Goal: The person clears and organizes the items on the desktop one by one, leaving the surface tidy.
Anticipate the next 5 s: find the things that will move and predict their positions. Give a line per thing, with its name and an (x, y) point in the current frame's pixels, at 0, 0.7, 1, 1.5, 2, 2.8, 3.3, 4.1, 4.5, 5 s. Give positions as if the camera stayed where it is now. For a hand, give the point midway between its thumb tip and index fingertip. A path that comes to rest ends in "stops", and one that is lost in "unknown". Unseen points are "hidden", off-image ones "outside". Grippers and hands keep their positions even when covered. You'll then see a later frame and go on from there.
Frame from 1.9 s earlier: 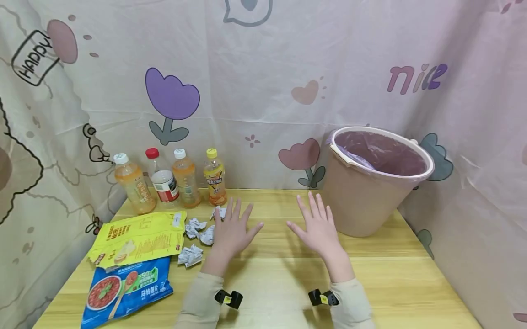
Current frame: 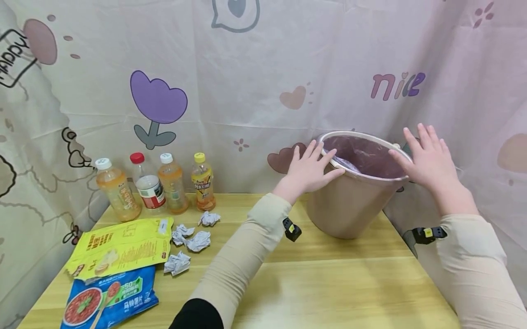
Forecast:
pink trash bin with liner: (354, 185) (354, 185) (355, 186) (353, 184) (348, 187) (331, 190) (317, 191) (296, 192) (292, 192) (291, 192)
left hand: (336, 159) (348, 162) (347, 163) (346, 164) (339, 167) (320, 174) unknown
right hand: (397, 137) (399, 152) (395, 151) (385, 153) (378, 154) (362, 153) (346, 153) unknown

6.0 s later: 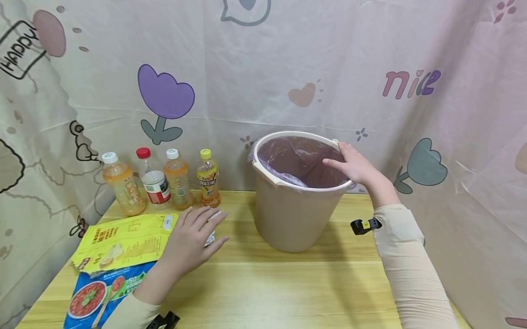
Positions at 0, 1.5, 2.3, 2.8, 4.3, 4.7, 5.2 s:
crumpled paper ball: hidden (187, 259) (188, 257) (195, 250) (236, 186) (246, 166) (265, 150)
left hand: (221, 227) (183, 261) (184, 258) (190, 252) (230, 185) (240, 165) (260, 148)

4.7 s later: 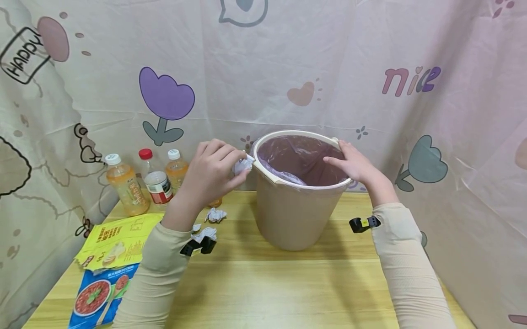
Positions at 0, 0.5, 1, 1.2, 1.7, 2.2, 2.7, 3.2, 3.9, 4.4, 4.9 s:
crumpled paper ball: (244, 165) (262, 149) (278, 147) (285, 147) (291, 150) (291, 153) (290, 161) hidden hidden hidden hidden
left hand: (239, 164) (258, 148) (276, 146) (282, 146) (289, 150) (290, 153) (290, 153) (289, 152) (281, 152) (265, 160) (240, 176)

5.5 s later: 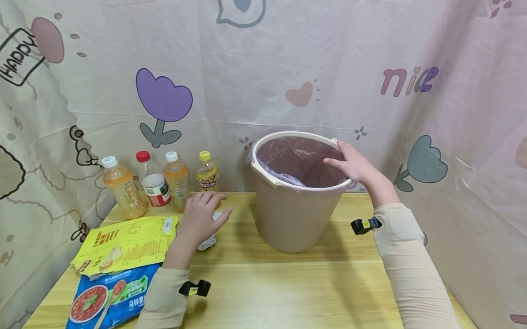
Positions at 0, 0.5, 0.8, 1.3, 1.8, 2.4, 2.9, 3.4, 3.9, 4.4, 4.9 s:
crumpled paper ball: (207, 242) (207, 242) (207, 242) (210, 238) (213, 239) (215, 240) (215, 237) (214, 230) (215, 220) (222, 206) (232, 185)
left hand: (222, 206) (209, 224) (206, 230) (204, 237) (208, 241) (211, 241) (209, 237) (208, 230) (210, 220) (217, 206) (227, 185)

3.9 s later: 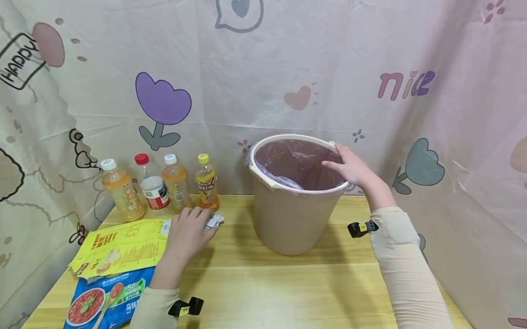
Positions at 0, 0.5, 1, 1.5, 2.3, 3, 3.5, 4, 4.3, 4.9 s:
crumpled paper ball: (212, 222) (219, 208) (230, 187) (237, 171) (266, 155) (291, 156) (298, 154) (299, 154) hidden hidden
left hand: (208, 223) (215, 208) (225, 187) (233, 171) (262, 155) (288, 156) (296, 155) stops

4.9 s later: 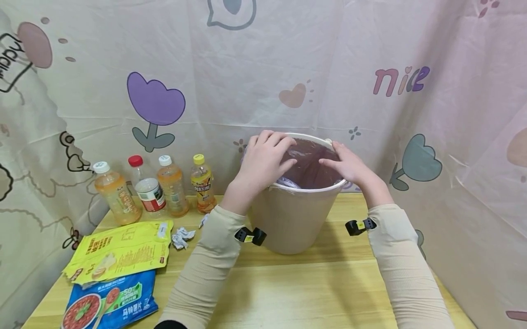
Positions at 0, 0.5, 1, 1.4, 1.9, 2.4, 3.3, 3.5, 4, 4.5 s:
left hand: (290, 153) (277, 160) (260, 177) (246, 190) (231, 201) (214, 204) (192, 220) (187, 225) (179, 233) (178, 235)

